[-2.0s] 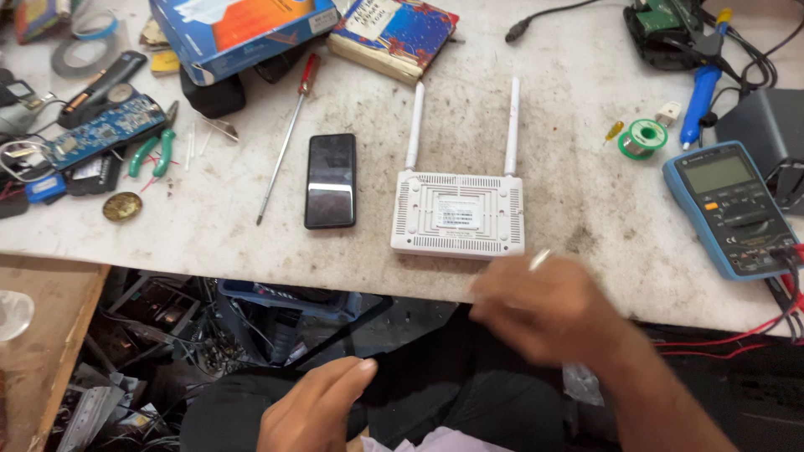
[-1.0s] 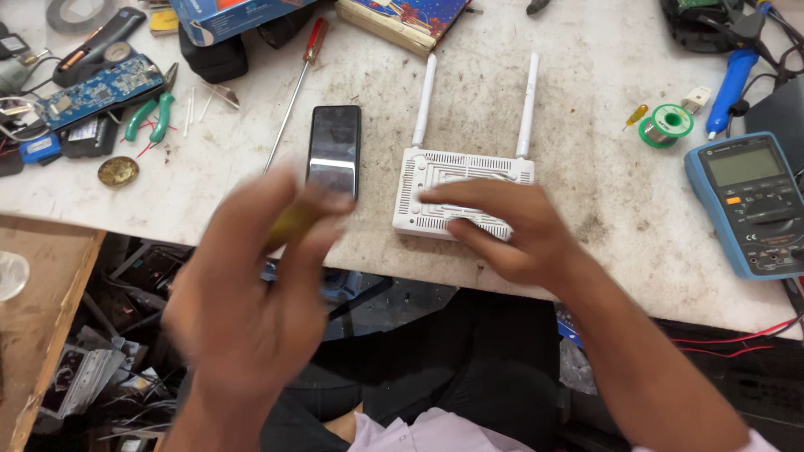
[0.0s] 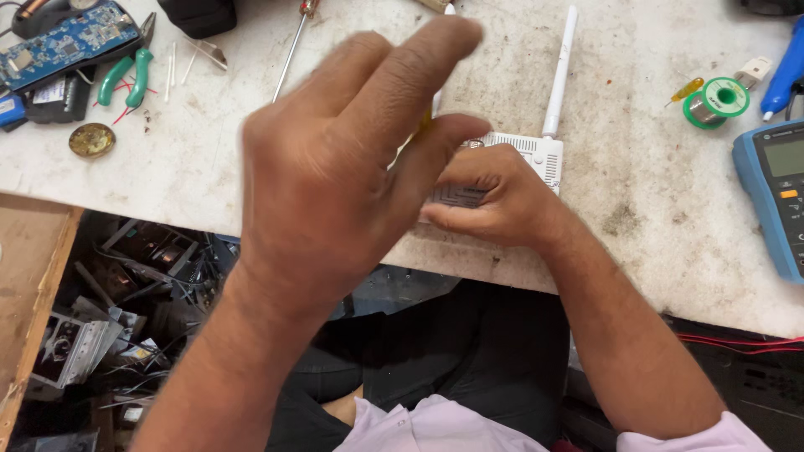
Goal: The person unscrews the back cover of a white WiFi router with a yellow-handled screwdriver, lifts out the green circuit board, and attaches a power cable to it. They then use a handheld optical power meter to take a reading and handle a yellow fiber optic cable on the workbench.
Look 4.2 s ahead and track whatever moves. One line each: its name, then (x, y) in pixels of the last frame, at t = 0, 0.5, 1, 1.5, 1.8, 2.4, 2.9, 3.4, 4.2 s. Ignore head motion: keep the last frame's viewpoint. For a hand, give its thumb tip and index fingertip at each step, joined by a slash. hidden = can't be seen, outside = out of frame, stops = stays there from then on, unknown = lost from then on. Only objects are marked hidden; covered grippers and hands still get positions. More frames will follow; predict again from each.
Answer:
white WiFi router: (492, 173) (495, 174) (487, 176) (480, 179) (491, 179) (522, 178) (524, 174) (528, 174) (533, 173)
yellow-handled screwdriver: (423, 123) (437, 119) (433, 124) (402, 87) (385, 60) (547, 128) (603, 159) (724, 168) (676, 130)
left hand: (475, 120)/(456, 23) (439, 160)/(445, 105) (442, 165)/(449, 147) (439, 131)/(433, 118) (437, 121)/(422, 105) (572, 177)/(578, 163) (590, 200)/(601, 174) (670, 176)/outside (661, 141)/(698, 65)
right hand: (427, 217)/(416, 191) (425, 204)/(413, 184) (427, 204)/(413, 185) (470, 194)/(441, 152) (446, 203)/(447, 179) (605, 156)/(600, 130) (544, 220)/(548, 208) (522, 243)/(527, 202) (533, 240)/(534, 196)

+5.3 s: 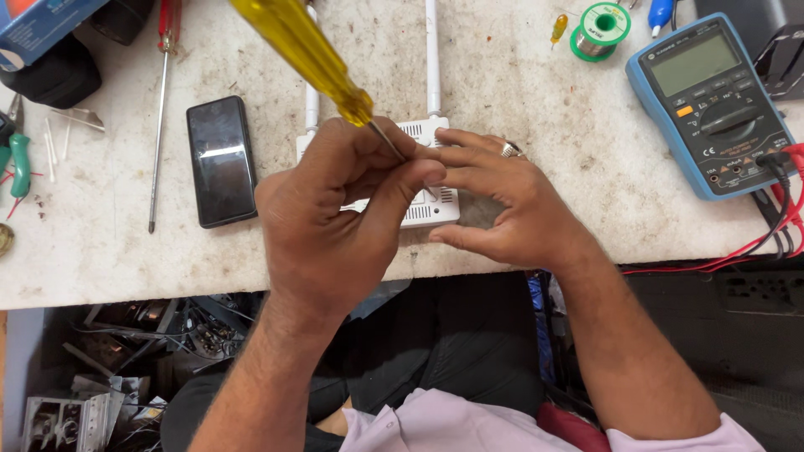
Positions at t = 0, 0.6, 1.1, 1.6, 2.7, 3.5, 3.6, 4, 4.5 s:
white WiFi router: (382, 176) (375, 176) (376, 176) (379, 177) (438, 82) (354, 191) (354, 190) (362, 186) (368, 186)
white router back cover: (382, 176) (382, 176) (382, 176) (382, 176) hidden (356, 190) (356, 189) (363, 184) (368, 183)
yellow-handled screwdriver: (345, 98) (366, 127) (423, 121) (280, 61) (414, 48) (231, 158) (229, 156) (230, 144) (71, 132)
left hand: (422, 163)/(403, 154) (429, 179)/(421, 163) (456, 181)/(434, 165) (328, 145)/(325, 140) (404, 135)/(401, 92) (296, 206)/(280, 190) (297, 203)/(280, 185) (304, 198)/(284, 177) (180, 170)/(124, 158)
right hand: (438, 237)/(430, 182) (444, 243)/(428, 137) (436, 235)/(434, 133) (438, 239)/(428, 143) (520, 5)/outside (443, 224)/(430, 119) (461, 138)/(440, 100) (427, 79)/(429, 74) (459, 173)/(449, 84)

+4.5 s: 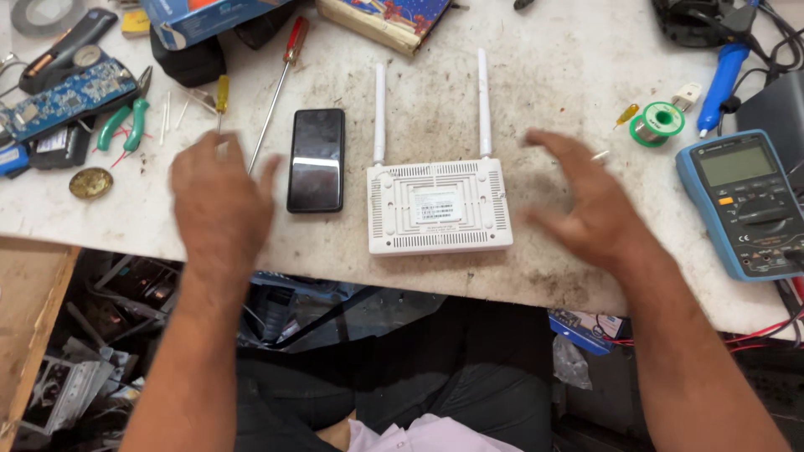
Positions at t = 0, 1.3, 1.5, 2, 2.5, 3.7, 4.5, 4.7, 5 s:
white router back cover: (438, 205) (474, 197) (402, 101) (227, 167) (237, 175) (245, 173) stops
yellow-handled screwdriver: (221, 107) (259, 105) stops
left hand: (280, 159)/(238, 138) (442, 245)/(474, 144) (396, 168)/(387, 62) (202, 169)/(228, 134) (215, 180)/(188, 141) (401, 238)/(409, 206) (399, 215)/(381, 204) (394, 215)/(379, 200) (390, 213)/(381, 206)
right hand: (523, 213)/(531, 137) (464, 259)/(468, 175) (473, 267)/(510, 138) (486, 260)/(493, 165) (474, 267)/(471, 170) (471, 238)/(450, 171) (447, 256)/(445, 195) (444, 255)/(448, 196) (439, 257)/(445, 199)

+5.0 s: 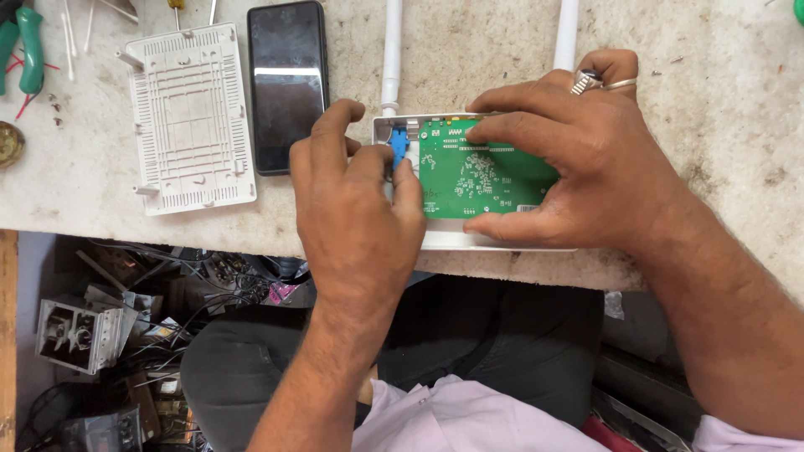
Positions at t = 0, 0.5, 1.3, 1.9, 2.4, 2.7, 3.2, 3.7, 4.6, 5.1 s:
white WiFi router: (475, 182) (475, 190) (475, 196) (483, 205) (491, 204) (491, 204) (490, 205) (486, 207) (490, 211) (487, 204)
yellow-handled screwdriver: (176, 10) (176, 10) (176, 10) (176, 10) outside outside outside (435, 84) outside outside
green circuit board: (487, 168) (482, 173) (487, 181) (495, 188) (513, 189) stops
left hand: (401, 167)/(388, 157) (400, 162)/(387, 147) (397, 181)/(391, 158) (114, 14)/(117, 3) outside (331, 74)/(281, 36) (421, 163)/(390, 125) (428, 126)/(377, 48) (504, 22)/outside (434, 82)/(443, 12)
right hand: (472, 231)/(481, 147) (469, 247)/(485, 148) (469, 241)/(493, 104) (505, 249)/(476, 144) (526, 114)/(521, 93) (485, 110)/(473, 74) (429, 151)/(418, 134) (430, 149)/(430, 136) (441, 145)/(422, 126) (441, 164)/(431, 130)

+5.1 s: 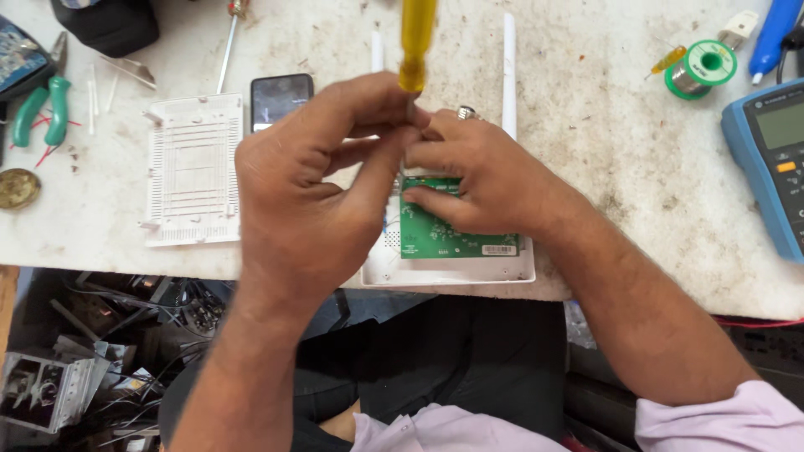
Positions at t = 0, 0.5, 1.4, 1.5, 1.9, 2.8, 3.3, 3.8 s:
white WiFi router: (448, 229) (445, 230) (456, 224) (456, 224) (450, 226) (454, 225) (476, 203) (445, 199)
yellow-handled screwdriver: (412, 75) (176, 62) (495, 209) (491, 209) (531, 233) (574, 263) (600, 281) hidden
left hand: (396, 133)/(399, 89) (288, 107)/(157, 46) (437, 242)/(491, 137) (435, 241)/(480, 155) (432, 250)/(499, 138) (520, 210)/(569, 137) (574, 236)/(619, 188) (500, 198)/(531, 185)
right hand: (410, 198)/(400, 171) (420, 143)/(417, 134) (461, 250)/(449, 240) (461, 250)/(449, 240) (462, 252)/(458, 245) (462, 264)/(441, 245) (462, 261)/(448, 240) (457, 253)/(461, 253)

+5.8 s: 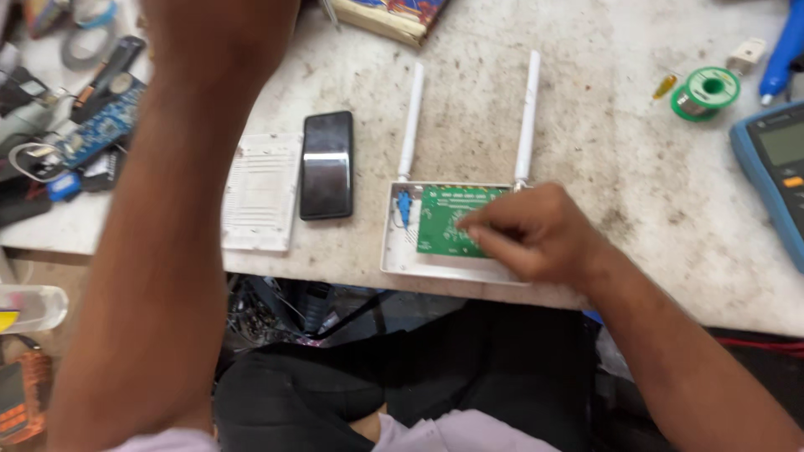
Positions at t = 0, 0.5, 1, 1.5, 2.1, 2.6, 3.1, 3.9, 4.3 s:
red-handled screwdriver: hidden (466, 128) (482, 133) (467, 129) (492, 134) (460, 151) (434, 141) (486, 109) (448, 108)
right hand: (478, 235)/(469, 226) (468, 237)/(465, 221) (472, 235)/(470, 222) (471, 236)/(469, 227) (469, 238)/(466, 231) (465, 238)/(459, 231) (456, 249)/(457, 238) (463, 241)/(468, 232) (463, 263)/(471, 242)

